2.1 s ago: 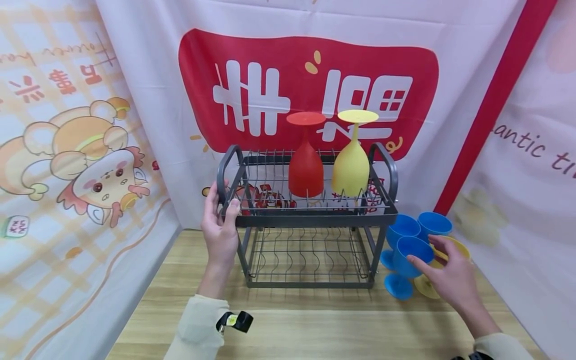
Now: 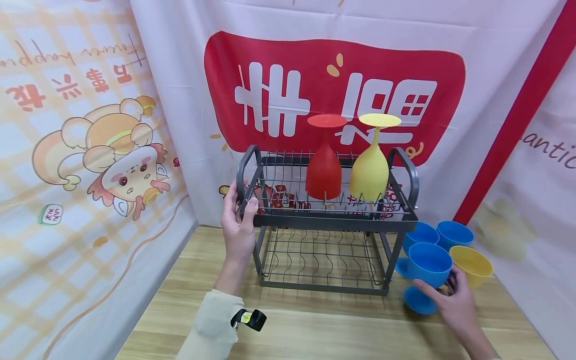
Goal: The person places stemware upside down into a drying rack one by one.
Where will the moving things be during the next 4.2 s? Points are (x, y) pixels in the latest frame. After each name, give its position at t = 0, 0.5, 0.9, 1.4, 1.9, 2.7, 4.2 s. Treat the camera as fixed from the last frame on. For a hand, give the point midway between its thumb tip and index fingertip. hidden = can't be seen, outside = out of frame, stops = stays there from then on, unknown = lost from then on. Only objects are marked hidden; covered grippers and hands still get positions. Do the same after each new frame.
blue plastic goblet: (428, 274) (428, 271) (406, 269) (378, 269) (351, 271) (340, 273) (322, 267)
left hand: (242, 188) (240, 196) (248, 229) (307, 258) (322, 261) (317, 267) (310, 274)
right hand: (428, 265) (423, 267) (399, 270) (364, 270) (332, 274) (327, 278) (323, 269)

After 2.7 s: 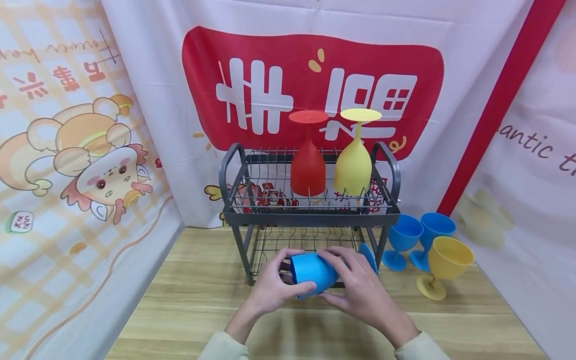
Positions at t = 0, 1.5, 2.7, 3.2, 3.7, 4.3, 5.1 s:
blue plastic goblet: (325, 270) (308, 264) (349, 277) (407, 273) (443, 228) (444, 187) (402, 158)
left hand: (304, 265) (297, 271) (259, 247) (208, 196) (227, 188) stops
right hand: (313, 275) (310, 267) (345, 275) (403, 270) (436, 227) (438, 190) (394, 164)

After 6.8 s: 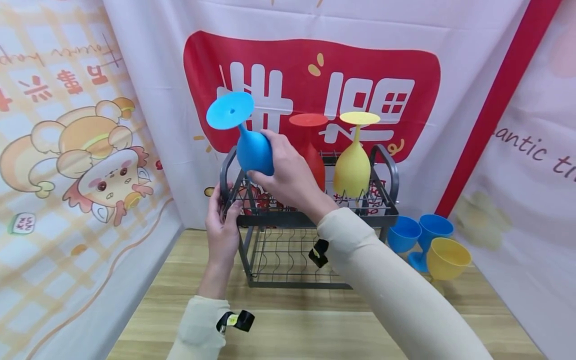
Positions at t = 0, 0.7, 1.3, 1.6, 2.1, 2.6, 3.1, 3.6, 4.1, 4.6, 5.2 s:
blue plastic goblet: (249, 143) (256, 151) (259, 158) (259, 159) stops
right hand: (250, 155) (254, 159) (257, 166) (256, 166) (259, 163) (295, 162) (381, 176) (433, 203) (454, 234) (458, 254) (447, 259)

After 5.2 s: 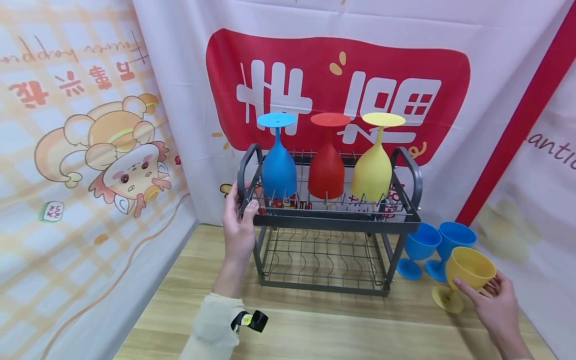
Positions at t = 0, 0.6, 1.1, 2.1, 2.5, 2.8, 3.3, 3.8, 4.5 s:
yellow plastic goblet: (465, 276) (463, 276) (466, 277) (404, 270) (379, 271) (361, 275) (347, 276) (344, 273) (344, 264)
left hand: (244, 188) (245, 187) (244, 188) (273, 248) (309, 266) (323, 271) (322, 268) (319, 268) (314, 268)
right hand: (469, 270) (463, 272) (466, 272) (400, 276) (369, 277) (347, 278) (329, 279) (332, 278) (344, 267)

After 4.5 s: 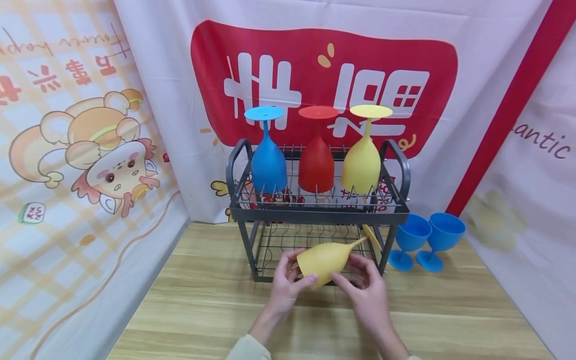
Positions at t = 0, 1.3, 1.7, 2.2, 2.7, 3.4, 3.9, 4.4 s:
yellow plastic goblet: (333, 258) (349, 264) (356, 262) (352, 252) (352, 240) stops
left hand: (306, 263) (273, 254) (242, 257) (252, 262) unknown
right hand: (335, 261) (344, 262) (351, 258) (347, 252) (348, 239) stops

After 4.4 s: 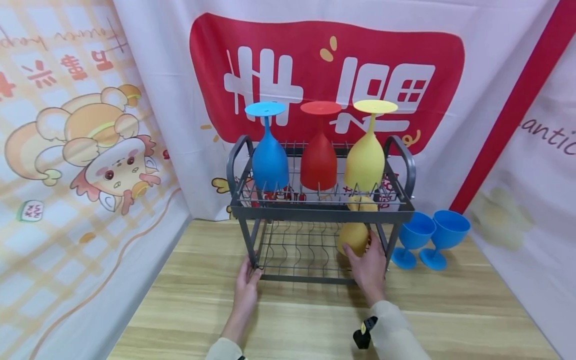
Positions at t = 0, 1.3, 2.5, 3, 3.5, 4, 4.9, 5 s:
blue plastic goblet: (414, 237) (414, 237) (413, 235) (409, 235) (407, 240) (419, 250) (405, 268) (397, 269)
right hand: (354, 235) (418, 249) (412, 233) (407, 232) (405, 234) (417, 244) (398, 269) (391, 270)

